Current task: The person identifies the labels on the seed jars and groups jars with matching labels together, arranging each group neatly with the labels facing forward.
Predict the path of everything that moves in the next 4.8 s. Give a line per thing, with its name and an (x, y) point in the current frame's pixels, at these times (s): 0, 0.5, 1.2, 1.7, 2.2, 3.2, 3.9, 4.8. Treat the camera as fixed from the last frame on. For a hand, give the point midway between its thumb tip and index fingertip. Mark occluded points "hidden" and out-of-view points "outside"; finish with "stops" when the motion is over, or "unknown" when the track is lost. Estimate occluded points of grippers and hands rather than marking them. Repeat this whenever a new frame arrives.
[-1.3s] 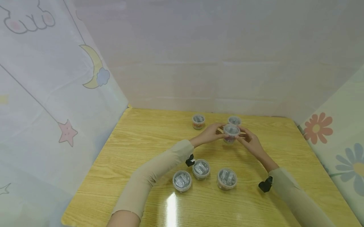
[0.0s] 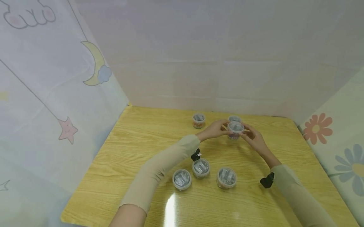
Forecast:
seed jar with purple label: (235, 131) (237, 129) (241, 128) (243, 128) (244, 128) (248, 129) stops
left hand: (236, 128) (238, 127) (241, 126) (243, 126) (245, 126) (248, 127) (250, 128) (253, 132)
right hand: (246, 129) (249, 128) (251, 128) (253, 128) (255, 128) (257, 128) stops

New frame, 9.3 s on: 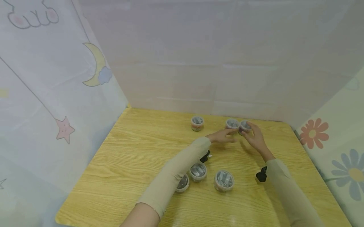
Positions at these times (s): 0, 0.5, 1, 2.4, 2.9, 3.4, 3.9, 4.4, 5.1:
left hand: (241, 135) (240, 137) (237, 136) (229, 136) (227, 136) (225, 138) (222, 139) unknown
right hand: (249, 128) (247, 127) (244, 127) (238, 130) (235, 131) (234, 132) (231, 132) (229, 134) (227, 135)

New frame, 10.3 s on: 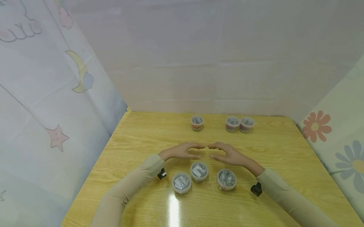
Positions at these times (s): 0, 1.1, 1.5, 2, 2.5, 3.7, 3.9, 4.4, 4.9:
seed jar with teal label: (199, 172) (199, 172) (199, 172) (199, 171) (199, 171) (200, 166) (202, 165) (203, 161) (205, 156)
left hand: (207, 153) (204, 159) (204, 162) (203, 166) (202, 169) (203, 166) (204, 164) (205, 160) (206, 154)
right hand: (214, 152) (210, 162) (209, 165) (207, 169) (207, 171) (209, 166) (208, 164) (209, 161) (213, 154)

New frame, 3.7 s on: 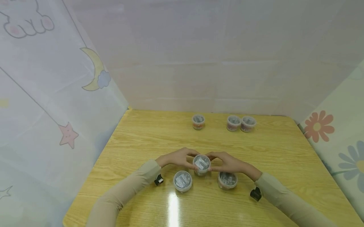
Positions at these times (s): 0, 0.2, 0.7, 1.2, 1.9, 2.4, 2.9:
seed jar with teal label: (201, 165) (203, 163) (204, 160) (207, 154) (207, 151) (208, 149) (207, 146)
left hand: (204, 164) (206, 162) (206, 158) (207, 152) (209, 150) (208, 147) (208, 146)
right hand: (210, 164) (210, 162) (211, 159) (215, 153) (214, 151) (214, 148) (215, 144)

